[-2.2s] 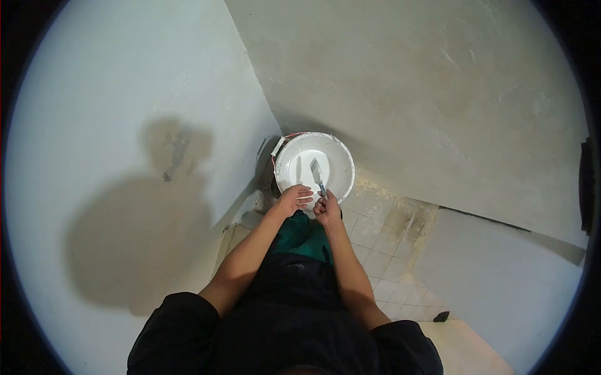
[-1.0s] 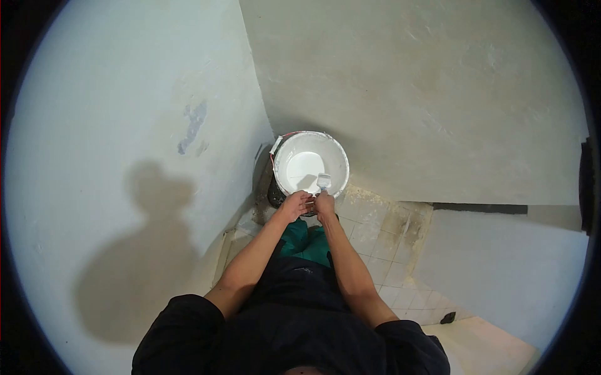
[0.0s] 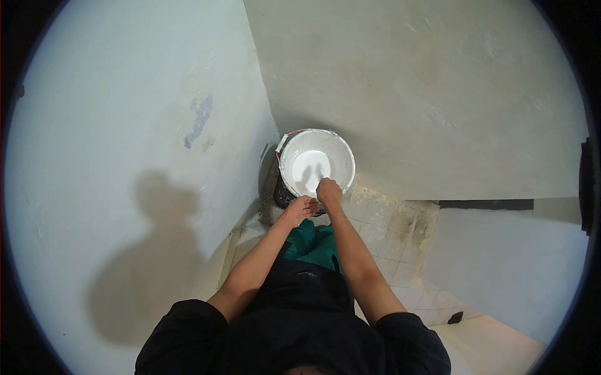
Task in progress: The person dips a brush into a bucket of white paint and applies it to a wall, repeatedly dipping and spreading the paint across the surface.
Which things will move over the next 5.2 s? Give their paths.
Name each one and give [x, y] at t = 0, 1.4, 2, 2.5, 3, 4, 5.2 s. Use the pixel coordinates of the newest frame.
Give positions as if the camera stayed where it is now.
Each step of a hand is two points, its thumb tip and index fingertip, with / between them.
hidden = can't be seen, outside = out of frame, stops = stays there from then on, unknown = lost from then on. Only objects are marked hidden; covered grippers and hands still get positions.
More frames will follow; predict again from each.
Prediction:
paint-covered brush: [321, 175] [318, 180] [335, 151] [370, 84] outside hidden outside
left hand: [309, 197]/[316, 201] [318, 187]/[325, 194] [334, 170]/[338, 173] [368, 119]/[369, 131] outside/[378, 8] outside unknown
right hand: [321, 183]/[323, 186] [325, 190]/[324, 200] [338, 179]/[327, 189] [353, 150]/[373, 106] [411, 30]/outside unknown

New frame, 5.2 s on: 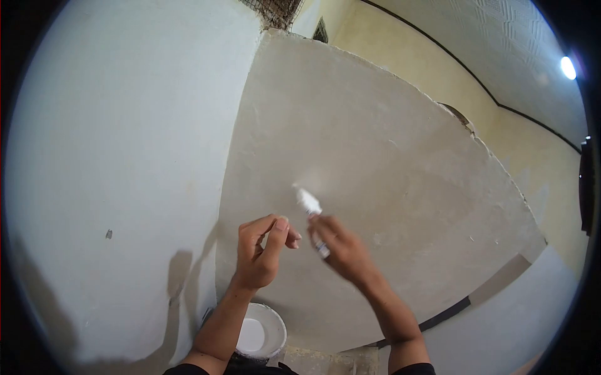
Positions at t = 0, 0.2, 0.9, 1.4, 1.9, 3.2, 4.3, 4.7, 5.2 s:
paint-covered brush: [312, 206] [355, 165] [335, 109] [278, 161] [249, 158] [266, 73] [302, 70] [293, 104] [294, 119]
left hand: [281, 220]/[293, 241] [298, 211]/[307, 234] [272, 174]/[285, 204] [245, 177]/[260, 204] [221, 157]/[241, 175] [223, 143]/[244, 167] [275, 137]/[283, 100] [273, 146]/[282, 111] [285, 160]/[294, 129]
right hand: [317, 241]/[312, 225] [350, 199]/[352, 179] [331, 154]/[327, 130] [289, 193]/[279, 173] [263, 189]/[250, 173] [262, 129]/[253, 98] [291, 128]/[292, 102] [284, 157]/[281, 132] [284, 176]/[285, 157]

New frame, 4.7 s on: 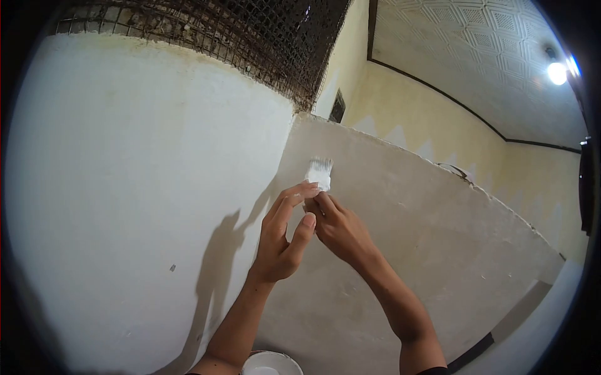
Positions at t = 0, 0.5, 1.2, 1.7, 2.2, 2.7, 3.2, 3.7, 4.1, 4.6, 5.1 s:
paint-covered brush: [320, 182] [321, 193] [363, 163] [381, 161] [382, 172] [399, 177] [399, 185] [402, 203] [395, 205] stops
left hand: [310, 217]/[316, 192] [317, 226]/[323, 204] [332, 228]/[339, 207] [347, 228]/[356, 206] [350, 230]/[358, 212] [367, 237]/[375, 217] [378, 240]/[386, 222] [382, 245]/[390, 248] [421, 293]/[458, 328] [420, 287]/[454, 298] [385, 214]/[385, 205]
right hand: [314, 222]/[312, 204] [314, 237]/[315, 222] [356, 207]/[355, 184] [372, 201]/[374, 177] [372, 215]/[374, 194] [386, 218]/[389, 198] [391, 229]/[391, 207] [394, 242]/[395, 223] [389, 238]/[389, 226] stops

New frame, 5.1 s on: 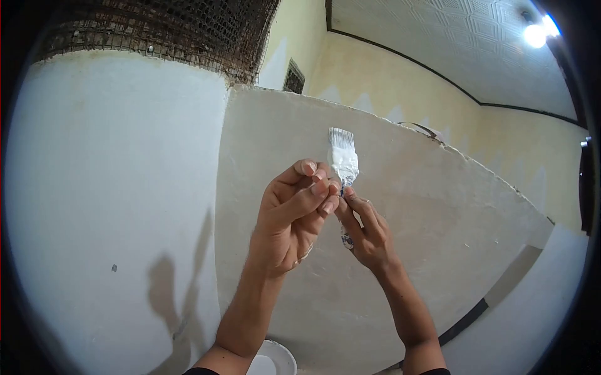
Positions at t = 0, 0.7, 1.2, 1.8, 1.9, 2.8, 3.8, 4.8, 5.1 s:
paint-covered brush: [346, 170] [328, 157] [331, 152] [352, 144] [348, 155] [334, 152] [387, 187] [381, 261] [434, 262]
left hand: [309, 185]/[310, 174] [296, 185]/[287, 166] [312, 191]/[307, 179] [330, 181]/[338, 199] [339, 192]/[343, 207] [338, 204]/[342, 199] [335, 261]/[343, 259] [387, 292]/[390, 292] [417, 302]/[417, 304]
right hand: [345, 216]/[338, 196] [323, 199]/[319, 179] [326, 200]/[321, 177] [347, 197]/[344, 171] [341, 205]/[342, 178] [321, 202]/[323, 177] [378, 227]/[379, 204] [380, 297]/[378, 283] [421, 291]/[429, 280]

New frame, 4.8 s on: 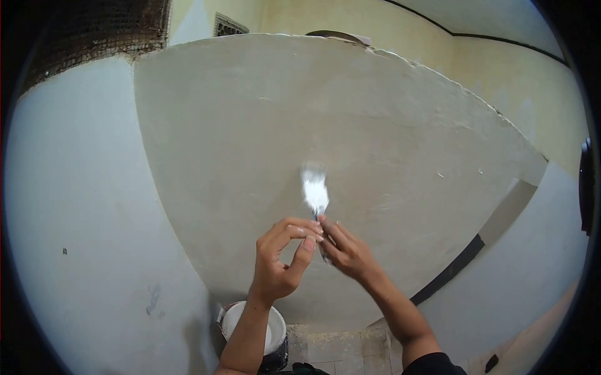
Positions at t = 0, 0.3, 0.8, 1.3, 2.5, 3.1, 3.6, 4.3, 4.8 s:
paint-covered brush: [316, 200] [388, 196] [424, 190] [442, 174] [437, 192] [459, 132] [392, 231] [372, 192] [345, 210]
left hand: [307, 239]/[313, 240] [362, 251]/[365, 253] [425, 231]/[426, 234] [459, 225]/[456, 225] [447, 225]/[447, 229] [445, 207]/[443, 211] [403, 259]/[404, 263] [358, 255]/[368, 258] [327, 271]/[344, 273]
right hand: [325, 244]/[315, 228] [378, 235]/[382, 221] [421, 222]/[428, 205] [445, 195]/[448, 183] [440, 216]/[444, 205] [458, 162]/[462, 149] [392, 257]/[394, 248] [374, 221]/[373, 211] [357, 230]/[348, 219]

